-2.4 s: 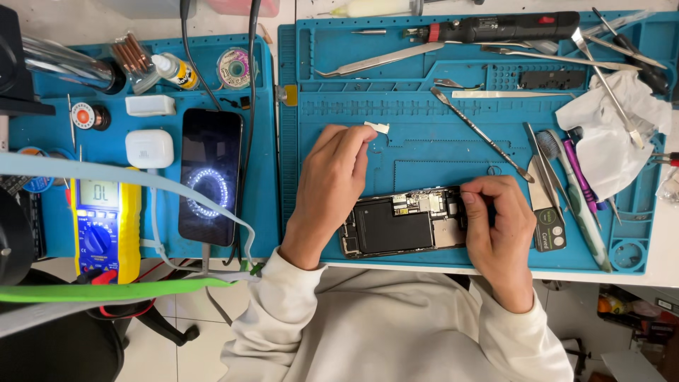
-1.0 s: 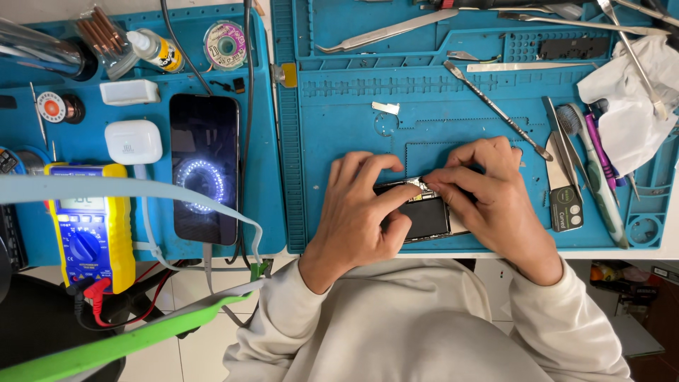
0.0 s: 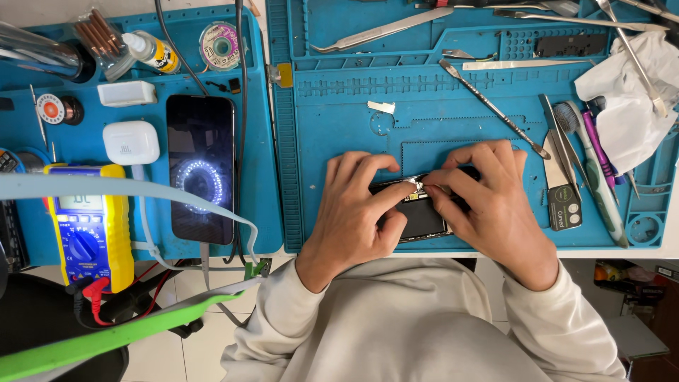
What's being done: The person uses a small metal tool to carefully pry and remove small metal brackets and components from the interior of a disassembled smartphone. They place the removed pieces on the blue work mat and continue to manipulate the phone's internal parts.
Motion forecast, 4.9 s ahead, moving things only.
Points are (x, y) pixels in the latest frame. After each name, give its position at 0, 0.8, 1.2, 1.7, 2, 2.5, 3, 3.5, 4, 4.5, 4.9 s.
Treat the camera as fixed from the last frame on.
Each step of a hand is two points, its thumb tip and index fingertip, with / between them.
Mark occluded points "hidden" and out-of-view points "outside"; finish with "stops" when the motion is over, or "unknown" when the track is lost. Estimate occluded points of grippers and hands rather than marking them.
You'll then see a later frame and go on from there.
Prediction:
right hand: (434, 186)/(428, 183) (430, 180)/(432, 178) (435, 184)/(428, 177) (433, 186)/(427, 182) (432, 187)/(425, 182) (435, 187)/(428, 180) (437, 189)/(426, 181) (437, 185)/(428, 175) (437, 186)/(428, 175) (437, 186)/(428, 175) (473, 174)/(472, 163)

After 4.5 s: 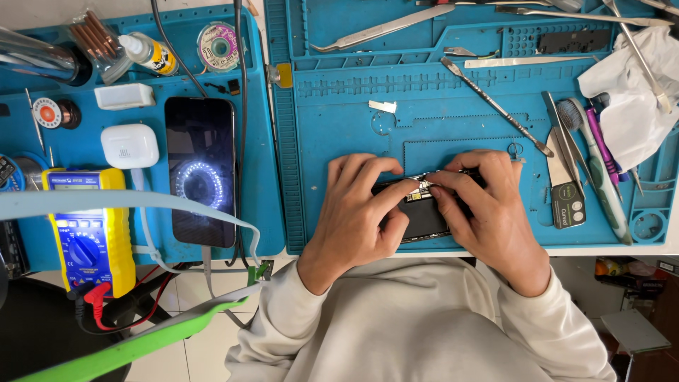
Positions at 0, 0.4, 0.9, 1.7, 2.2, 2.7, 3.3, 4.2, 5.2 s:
disassembled smartphone: (419, 207) (421, 206) (429, 205) (428, 209) (426, 208) (426, 208) (437, 215) (437, 215) (426, 212)
double-ended metal pry tool: (496, 107) (496, 107) (490, 105) (530, 141) (521, 144) (481, 174) (463, 182) (478, 189) (476, 194)
left hand: (387, 204)/(415, 186) (388, 206)/(420, 184) (394, 203)/(422, 177) (394, 210)/(422, 187) (392, 206)/(422, 187) (390, 205)/(423, 185) (471, 193)/(473, 175) (472, 194)/(487, 180) (396, 187)/(410, 186)
right hand: (439, 186)/(430, 175) (476, 173)/(474, 163) (512, 127)/(510, 108) (473, 170)/(510, 160) (464, 174)/(501, 163) (447, 184)/(454, 174) (448, 180)/(452, 180) (461, 177)/(458, 188) (444, 190)/(440, 192)

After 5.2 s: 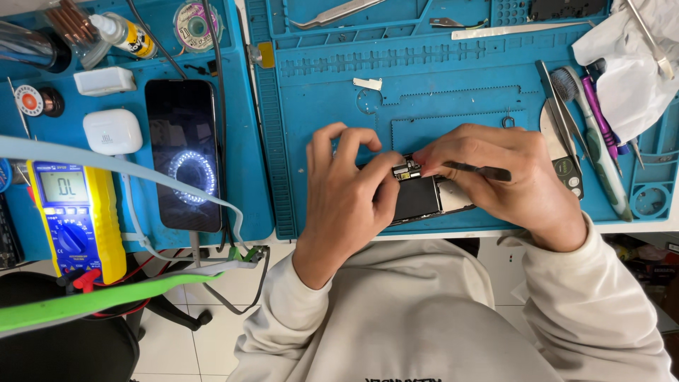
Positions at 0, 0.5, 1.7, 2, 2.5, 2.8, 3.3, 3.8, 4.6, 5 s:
disassembled smartphone: (414, 190) (414, 190) (420, 183) (420, 182) (421, 182) (420, 180) (422, 178) (419, 179) (412, 181) (412, 181)
double-ended metal pry tool: (463, 168) (453, 166) (584, 137) (589, 142) (593, 151) (581, 153) (568, 172) (563, 178) (582, 175) (603, 154)
left hand: (382, 165)/(397, 163) (381, 170)/(405, 167) (403, 151)/(410, 163) (393, 148)/(417, 160) (410, 142)/(412, 156) (407, 144)/(411, 154) (399, 145)/(411, 151) (397, 164)/(405, 170) (419, 168)/(424, 178) (420, 168)/(423, 177)
right hand: (430, 165)/(426, 167) (415, 174)/(420, 164) (522, 133)/(543, 137) (526, 136)/(545, 142) (516, 148)/(540, 148) (501, 149)/(527, 149) (497, 159)/(516, 152) (493, 163)/(513, 156) (497, 178)/(521, 170) (556, 143)/(577, 149)

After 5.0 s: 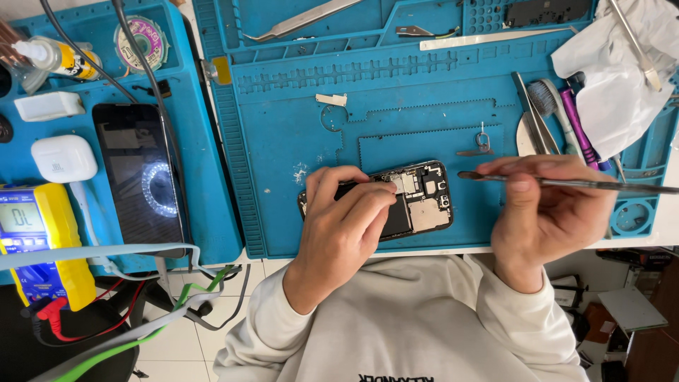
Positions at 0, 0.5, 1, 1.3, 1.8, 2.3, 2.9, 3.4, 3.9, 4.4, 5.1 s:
disassembled smartphone: (378, 204) (378, 204) (378, 202) (380, 203) (377, 203) (378, 203) (375, 204) (370, 210) (365, 210) (364, 213) (363, 220)
double-ended metal pry tool: (573, 184) (561, 194) (556, 186) (555, 188) (545, 187) (548, 187) (523, 157) (449, 157) (455, 160) (450, 161) (447, 174)
left hand: (385, 190)/(388, 202) (384, 192)/(388, 202) (384, 190)/(389, 198) (381, 191)/(381, 198) (381, 193)/(370, 192) (381, 193)/(371, 188) (375, 190)/(375, 188) (364, 194)/(368, 201) (349, 201)/(350, 204) (349, 203)/(349, 211) (382, 261)/(387, 261)
right hand: (525, 171)/(548, 175) (503, 183)/(525, 184) (483, 180)/(503, 177) (497, 180)/(516, 179) (495, 178)/(515, 178) (498, 177)/(516, 178) (507, 174)/(509, 144) (462, 161)/(466, 151) (470, 164)/(471, 157) (468, 166)/(468, 159) (399, 265)/(398, 260)

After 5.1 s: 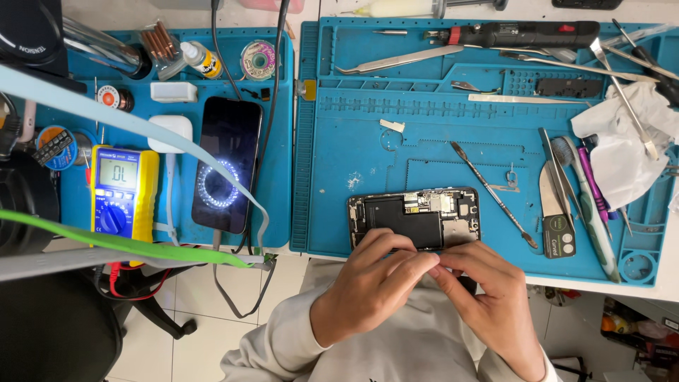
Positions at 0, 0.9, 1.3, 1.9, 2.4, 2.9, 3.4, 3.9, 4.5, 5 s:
disassembled smartphone: (414, 220) (415, 220) (415, 220) (411, 222) (409, 220) (420, 219) (424, 212) (385, 228) (421, 280) (433, 309)
left hand: (425, 258)/(432, 256) (419, 253)/(409, 212) (417, 253)/(406, 212) (409, 256)/(400, 221) (408, 251)/(399, 212) (424, 251)/(412, 178) (424, 244)/(402, 191) (375, 253)/(368, 215) (394, 267)/(410, 258) (406, 284)/(408, 279)
right hand: (434, 270)/(432, 267) (481, 227)/(482, 231) (482, 222)/(482, 224) (477, 205)/(475, 203) (469, 179)/(466, 179) (463, 172)/(460, 172) (488, 234)/(516, 206) (418, 247)/(407, 235) (463, 290)/(462, 284) (465, 318)/(465, 307)

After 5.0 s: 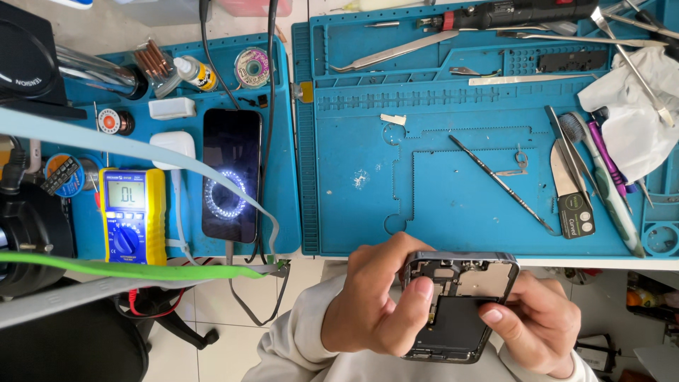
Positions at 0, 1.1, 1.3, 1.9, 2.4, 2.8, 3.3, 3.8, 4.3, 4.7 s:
disassembled smartphone: (456, 303) (458, 302) (458, 303) (462, 306) (426, 297) (409, 274) (420, 273) (441, 280) stops
left hand: (426, 282)/(428, 275) (423, 268)/(411, 276) (422, 264)/(404, 282) (419, 269)/(401, 287) (414, 274)/(408, 252) (399, 256)/(391, 235) (411, 252)/(406, 229) (435, 266)/(427, 243) stops
right hand: (488, 309)/(487, 297) (490, 306)/(489, 294) (492, 305)/(488, 293) (494, 300)/(484, 291) (453, 295)/(476, 305) (464, 175)/(469, 170) (476, 195)/(481, 200) (455, 264)/(486, 256) (499, 268)/(493, 272) (497, 260)/(488, 268)

